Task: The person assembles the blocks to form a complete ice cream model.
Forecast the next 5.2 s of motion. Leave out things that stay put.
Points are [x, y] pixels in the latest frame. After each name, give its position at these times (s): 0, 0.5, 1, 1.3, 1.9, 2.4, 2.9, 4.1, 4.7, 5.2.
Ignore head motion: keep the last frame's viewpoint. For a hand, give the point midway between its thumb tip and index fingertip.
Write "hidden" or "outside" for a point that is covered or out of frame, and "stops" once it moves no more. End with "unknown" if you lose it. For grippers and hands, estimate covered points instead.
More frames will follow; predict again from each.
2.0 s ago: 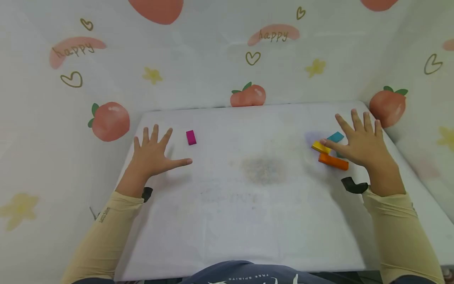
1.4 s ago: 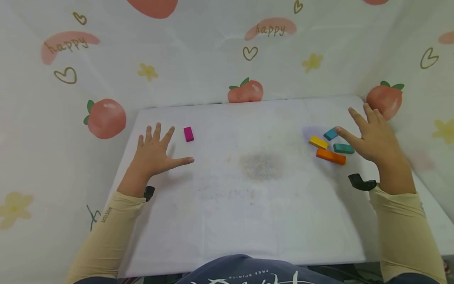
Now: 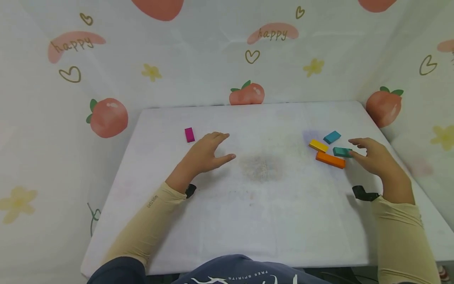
long orange block: [331, 159] [331, 159] [331, 159] [331, 159] [331, 160] [330, 160] hidden [249, 155] [243, 157] [237, 159]
teal green block: [343, 152] [342, 152] [342, 151] [342, 152] [343, 151] [343, 151] [342, 152] [321, 159] [302, 156] [286, 151]
left hand: [229, 146] [264, 150] [294, 153] [304, 155] [324, 160] [321, 161] unknown
right hand: [350, 147] [350, 154] [351, 155] [351, 154] [351, 154] [351, 154] [351, 156] [328, 164] [308, 161] [292, 155]

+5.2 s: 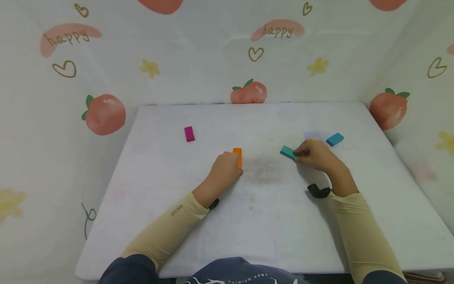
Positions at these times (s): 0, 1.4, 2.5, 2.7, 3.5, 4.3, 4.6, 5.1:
teal green block: [289, 153] [268, 144] [257, 141] [247, 138] [234, 144] stops
left hand: [236, 172] [256, 142] [249, 138] [240, 137] [227, 146] stops
right hand: [294, 157] [273, 146] [261, 142] [252, 140] [239, 146] [241, 147] [241, 147] [255, 138]

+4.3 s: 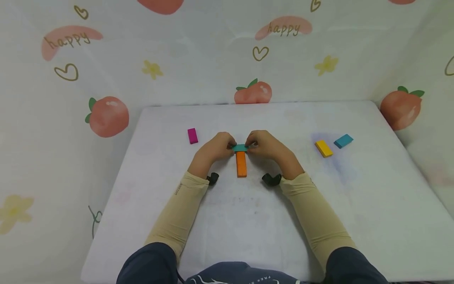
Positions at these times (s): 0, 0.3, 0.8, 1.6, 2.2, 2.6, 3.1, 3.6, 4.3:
yellow block: [323, 148] [323, 148] [323, 148] [323, 148] [323, 147] [322, 147] [318, 144] [307, 140] [287, 138]
right hand: [245, 150] [246, 149] [260, 140] [330, 151] [328, 153] [327, 152] [322, 148] [312, 144] [291, 143]

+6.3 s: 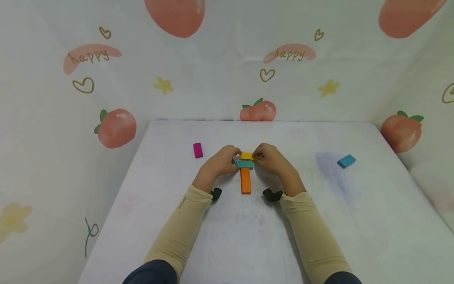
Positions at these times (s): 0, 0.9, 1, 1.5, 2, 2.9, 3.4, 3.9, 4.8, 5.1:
left hand: [239, 163] [238, 165] [238, 165] [237, 165] [237, 166] [237, 164] [236, 164] [228, 155] [195, 149] [196, 149]

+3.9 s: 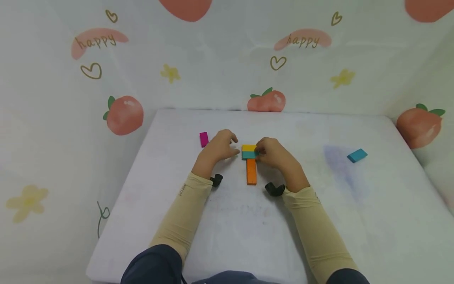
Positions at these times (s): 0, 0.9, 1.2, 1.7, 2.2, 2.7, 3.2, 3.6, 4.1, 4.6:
magenta block: [204, 139] [205, 137] [206, 137] [209, 137] [216, 136] [222, 137] [230, 139] [241, 140] [246, 140] [249, 141]
left hand: [235, 147] [202, 139] [203, 140] [206, 139] [210, 138] [216, 139] [224, 141] [234, 142] [238, 144] [242, 144]

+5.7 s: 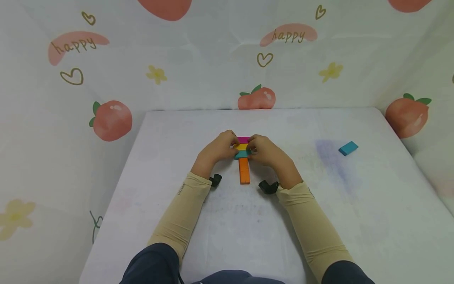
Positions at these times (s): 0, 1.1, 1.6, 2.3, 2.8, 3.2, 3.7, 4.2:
blue block: [348, 148] [348, 148] [348, 148] [348, 148] [348, 148] [348, 144] [347, 143] [341, 141]
right hand: [245, 154] [245, 154] [246, 154] [311, 130] [346, 144] [345, 148] [346, 148] [341, 143]

